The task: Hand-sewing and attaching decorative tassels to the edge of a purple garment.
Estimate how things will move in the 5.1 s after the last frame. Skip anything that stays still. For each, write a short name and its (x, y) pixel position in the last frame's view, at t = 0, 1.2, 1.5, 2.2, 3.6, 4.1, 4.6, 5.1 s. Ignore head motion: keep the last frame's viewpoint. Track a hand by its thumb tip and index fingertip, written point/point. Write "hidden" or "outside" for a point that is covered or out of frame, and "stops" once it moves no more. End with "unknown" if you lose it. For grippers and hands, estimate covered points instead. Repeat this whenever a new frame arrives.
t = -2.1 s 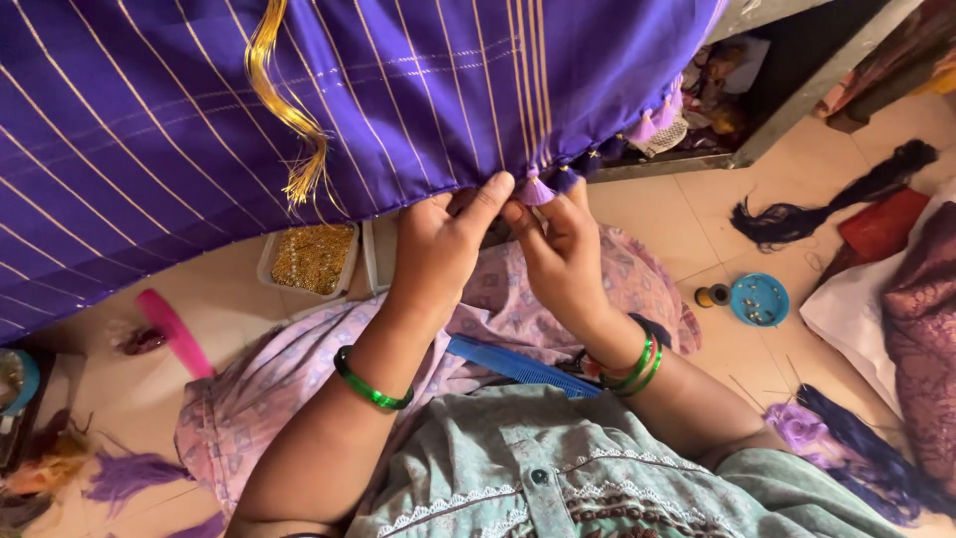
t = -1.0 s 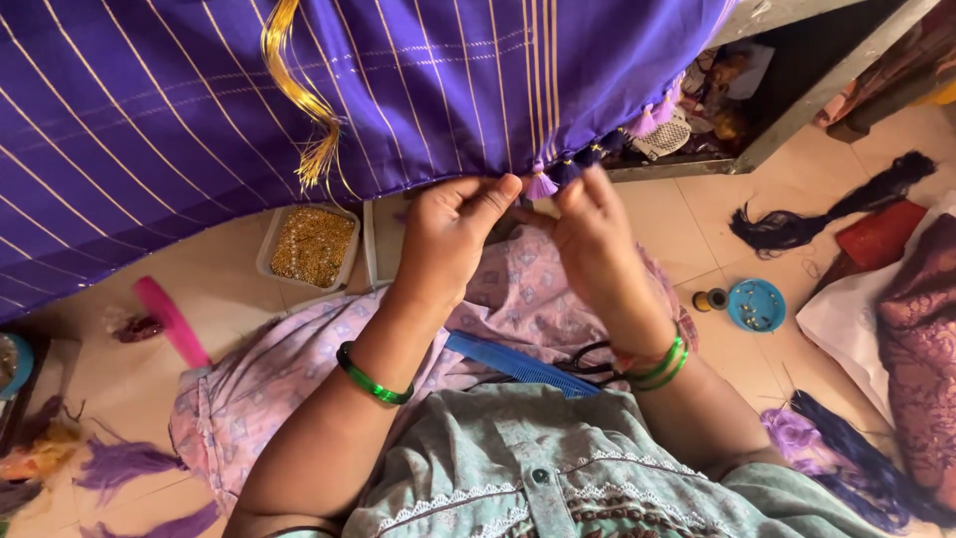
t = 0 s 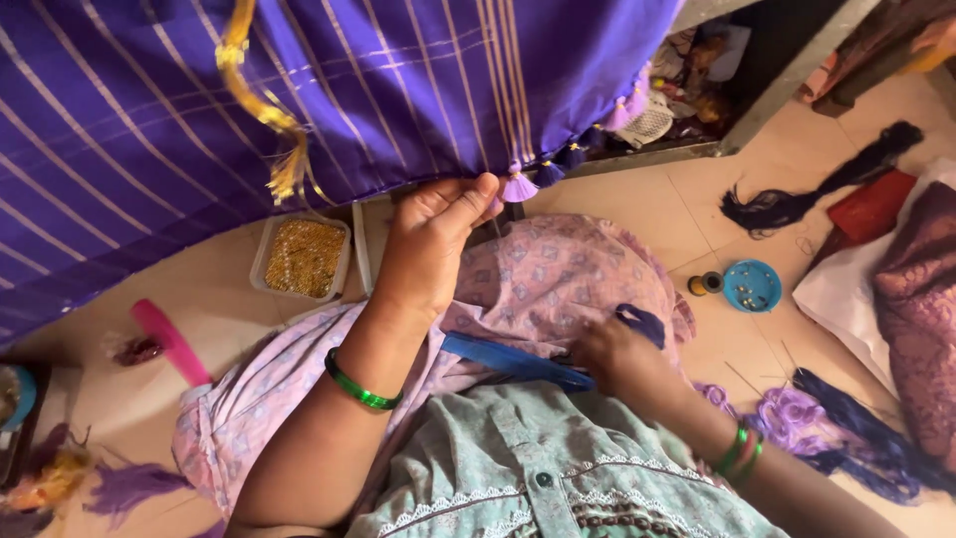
black-handled scissors: (571, 360) (749, 243) (739, 226) (736, 231) (558, 386) stops
purple striped garment: (306, 112) (318, 104) (317, 106) (321, 103) (263, 108) (253, 120) (259, 118) (250, 108)
lilac tassel: (517, 187) (521, 181) (524, 184) (526, 183) (476, 173) stops
single gold thread strand: hidden hidden hidden hidden hidden hidden (330, 148) (427, 155)
left hand: (486, 183)/(500, 184) (488, 163)/(496, 190) (487, 167)/(506, 190) (487, 169)/(488, 202) (479, 174)/(487, 186) (478, 170)/(485, 170) (458, 179)/(461, 158) (474, 173)/(489, 175)
right hand: (588, 366)/(580, 349) (806, 311)/(789, 275) (798, 295)/(786, 258) (797, 296)/(785, 258) (498, 181)/(477, 189) (472, 179)/(479, 171) (350, 182)/(347, 182) (543, 242)/(529, 247)

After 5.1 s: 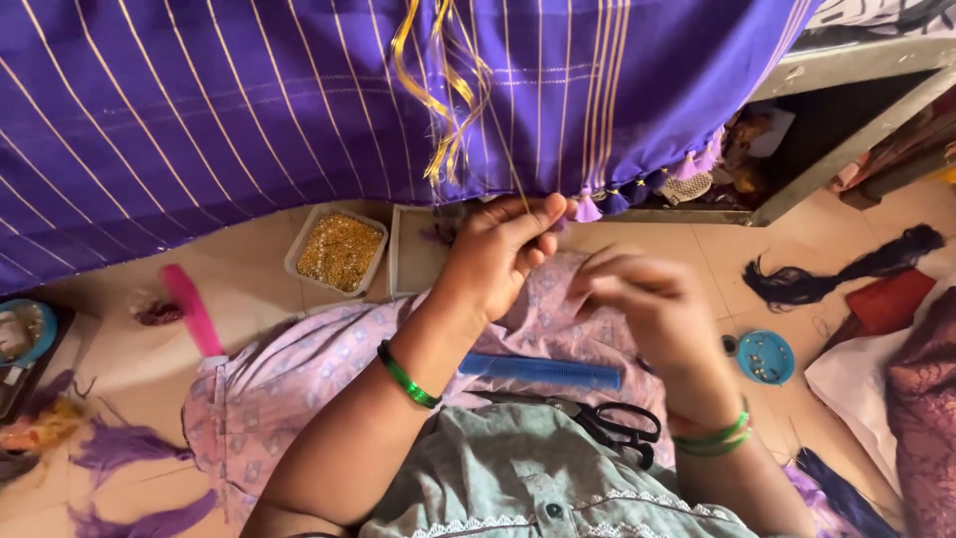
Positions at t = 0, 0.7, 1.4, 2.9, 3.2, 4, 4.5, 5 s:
purple striped garment: (366, 108) (374, 113) (367, 113) (381, 101) (386, 100) (382, 91) (396, 97) (394, 92)
single gold thread strand: (515, 179) (558, 233) (529, 218) (559, 184) (552, 206) (541, 195) (546, 210) (564, 210)
left hand: (552, 203)/(564, 208) (547, 203)/(559, 212) (545, 200)/(556, 207) (541, 200)/(544, 197) (541, 211)/(543, 207) (541, 211)/(541, 211) (544, 216)/(538, 212) (553, 213)/(547, 210)
right hand: (611, 279)/(597, 282) (615, 266)/(607, 237) (534, 284)/(548, 231) (558, 178)/(568, 153) (602, 217)/(596, 203) (561, 199)/(563, 179) (564, 193)/(541, 188) (582, 191)/(584, 184)

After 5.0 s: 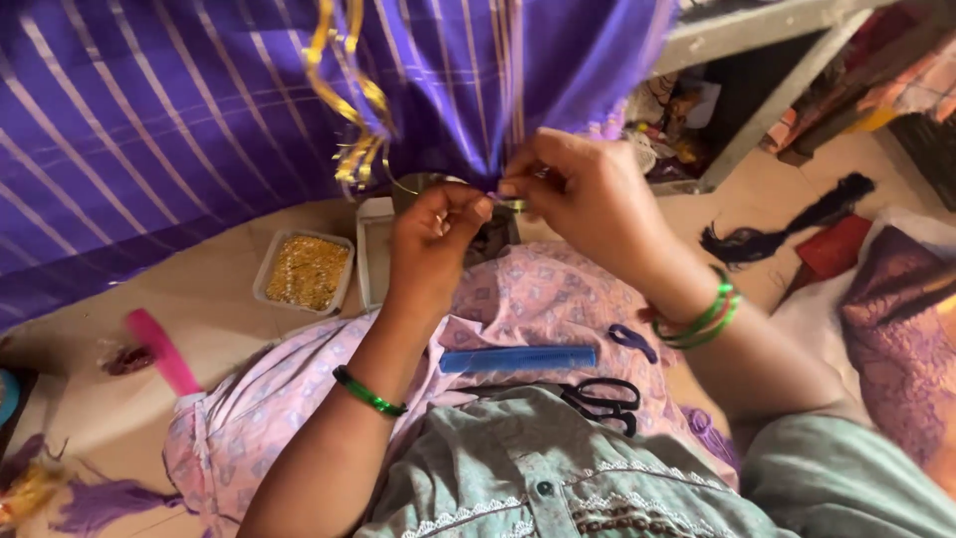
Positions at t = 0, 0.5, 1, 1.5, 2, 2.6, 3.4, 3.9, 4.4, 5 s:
single gold thread strand: (496, 202) (485, 196) (473, 192) (491, 193) (484, 204) (497, 217) (481, 203) (492, 204) (475, 194) (490, 189)
left hand: (488, 206)/(483, 204) (497, 210)/(481, 212) (473, 200)/(460, 198) (495, 208)/(489, 202) (484, 214)/(483, 210) (490, 215)/(493, 215) (500, 239)/(488, 223) (477, 214)/(476, 201) (463, 197)/(449, 206) (493, 202)/(488, 197)
right hand: (507, 182)/(508, 175) (506, 194)/(505, 191) (499, 195)/(502, 198) (507, 200)/(511, 195) (503, 202)/(495, 174) (513, 219)/(505, 200) (510, 221)/(511, 211) (523, 210)/(516, 199) (540, 201)/(507, 187) (517, 179)/(509, 157)

